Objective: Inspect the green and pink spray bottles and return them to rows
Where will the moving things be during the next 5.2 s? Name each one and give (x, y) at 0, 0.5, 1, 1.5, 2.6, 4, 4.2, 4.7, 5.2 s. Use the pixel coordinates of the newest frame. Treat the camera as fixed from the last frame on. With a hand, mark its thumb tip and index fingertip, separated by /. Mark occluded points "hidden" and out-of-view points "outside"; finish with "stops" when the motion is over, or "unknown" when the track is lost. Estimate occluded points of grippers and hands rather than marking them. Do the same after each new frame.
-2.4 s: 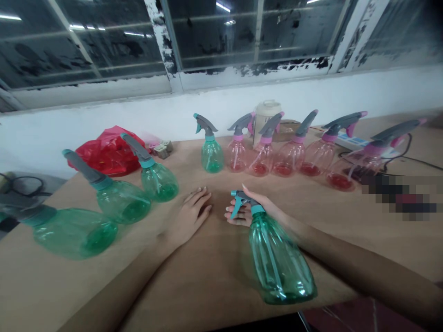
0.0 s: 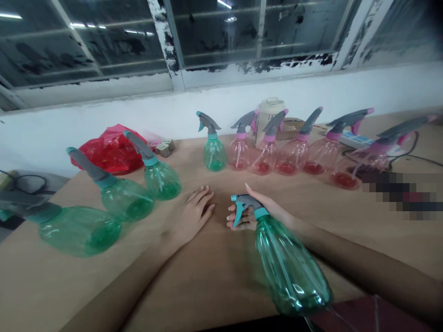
green spray bottle: (284, 253) (286, 253) (282, 247) (254, 195) (211, 167) (189, 160) stops
green spray bottle: (215, 147) (215, 147) (215, 147) (215, 147) (215, 147) (213, 153) (215, 158) (241, 194) (244, 198)
left hand: (213, 205)/(214, 194) (214, 205)/(214, 195) (214, 207)/(214, 195) (214, 209)/(214, 197) (219, 218)/(217, 212) (206, 214)/(221, 211) (206, 214)/(220, 211) (208, 208)/(212, 200) (209, 208)/(212, 198)
right hand: (245, 187)/(233, 207) (245, 187)/(235, 208) (258, 175)/(242, 196) (241, 172)/(238, 163) (204, 183)/(209, 162) (204, 155)/(220, 147) (206, 163)/(225, 150) (234, 206)/(249, 178) (227, 171)/(226, 163)

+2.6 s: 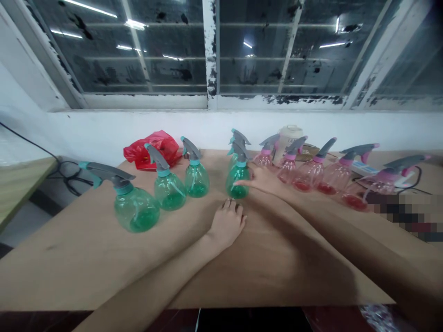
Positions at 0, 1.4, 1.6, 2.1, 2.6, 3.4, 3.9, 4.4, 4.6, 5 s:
green spray bottle: (239, 172) (219, 164) stops
green spray bottle: (238, 145) (240, 161) (242, 165) (272, 194) (277, 195) (289, 222) (294, 239) (291, 232) (292, 232) (291, 240)
left hand: (244, 216)/(241, 211) (232, 211)/(246, 210) (232, 211)/(245, 210) (236, 205)/(241, 198) (237, 205)/(240, 197) (233, 199)/(233, 193) (235, 200)/(234, 193) (235, 203)/(239, 198) (237, 206)/(239, 197) (242, 208)/(240, 195)
right hand: (236, 183)/(239, 168) (233, 162)/(246, 157) (235, 168)/(250, 160) (265, 201)/(276, 183) (264, 173)/(259, 168) (264, 183)/(257, 189) (259, 192)/(255, 201) (264, 185)/(254, 199) (263, 185)/(254, 199) (261, 191)/(257, 201)

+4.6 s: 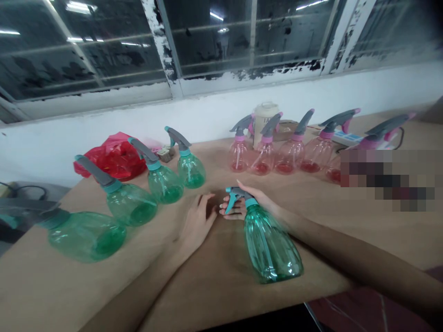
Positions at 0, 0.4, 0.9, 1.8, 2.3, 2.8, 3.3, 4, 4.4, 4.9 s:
green spray bottle: (267, 235) (266, 247) (267, 237) (267, 236) (271, 244) (268, 240) (263, 221) (242, 186) (241, 190) (220, 170)
left hand: (213, 209)/(215, 198) (219, 209)/(217, 195) (219, 212)/(218, 201) stops
right hand: (237, 181)/(228, 199) (235, 189)/(232, 201) (236, 184)/(226, 198) (236, 185)/(228, 196) (236, 186)/(230, 202) (238, 182)/(228, 199) (251, 163)/(236, 172) (237, 192)/(236, 171) (242, 194)/(244, 169) (217, 176)/(228, 156)

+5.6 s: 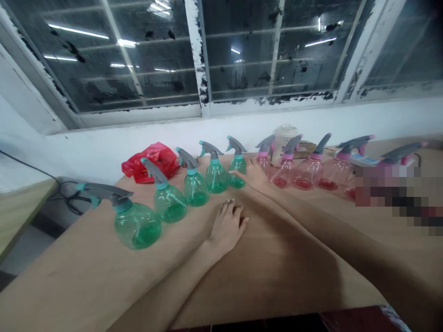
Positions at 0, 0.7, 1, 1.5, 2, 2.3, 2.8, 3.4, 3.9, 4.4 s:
pink spray bottle: (263, 158) (263, 158) (261, 163) (266, 177) (261, 211) (258, 216) (259, 215) (239, 233) stops
left hand: (246, 218)/(242, 209) (246, 218)/(242, 208) (246, 217)/(242, 208) (246, 213)/(241, 203) (253, 215)/(244, 196) (253, 210)/(243, 188) (251, 185)/(252, 178) (236, 199)/(242, 196) (235, 199)/(242, 196) (233, 195)/(243, 198)
right hand: (232, 172)/(243, 160) (260, 164)/(269, 155) (254, 165)/(266, 159) (257, 184)/(266, 171) (251, 241)/(252, 201) (245, 249)/(246, 201) (249, 250)/(243, 207) (270, 198)/(265, 194) (272, 202)/(266, 194) (272, 203)/(267, 194)

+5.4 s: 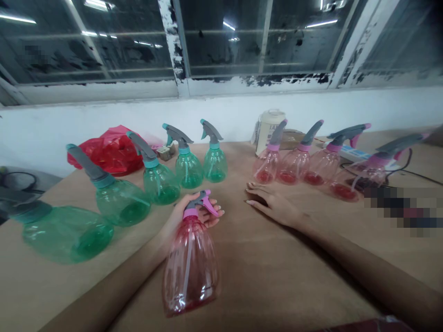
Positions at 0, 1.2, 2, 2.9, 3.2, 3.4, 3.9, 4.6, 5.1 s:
pink spray bottle: (192, 256) (192, 267) (195, 265) (199, 276) (200, 279) (203, 273) (195, 276) (202, 274) (202, 279)
left hand: (202, 195)/(212, 198) (205, 200)/(209, 203) (205, 198)/(218, 204) (206, 199)/(225, 213) (212, 206)/(217, 220) (209, 200)/(221, 212) (209, 201)/(222, 213) (208, 201)/(222, 210) (212, 204)/(214, 219)

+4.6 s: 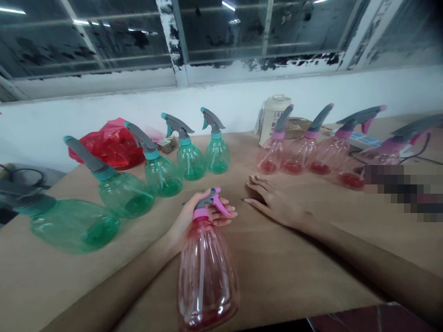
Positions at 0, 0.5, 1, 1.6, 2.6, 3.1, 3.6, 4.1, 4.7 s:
pink spray bottle: (206, 262) (207, 267) (228, 195) (242, 150) (245, 147) stops
pink spray bottle: (273, 148) (273, 148) (273, 148) (273, 148) (270, 149) (254, 198) (225, 228) (214, 237) (214, 264)
left hand: (211, 192)/(225, 201) (215, 195)/(217, 210) (242, 153)/(238, 154) (256, 122)/(252, 123) (247, 210)/(235, 170) (268, 209)/(246, 157) (239, 182)/(239, 179) (213, 183)/(226, 188) (222, 190)/(232, 200)
right hand: (248, 202)/(246, 184) (248, 201)/(246, 185) (250, 199)/(247, 184) (257, 182)/(257, 179) (267, 147)/(282, 141) (248, 215)/(262, 194) (243, 224)/(242, 208) (256, 208)/(254, 185) (256, 208)/(255, 185)

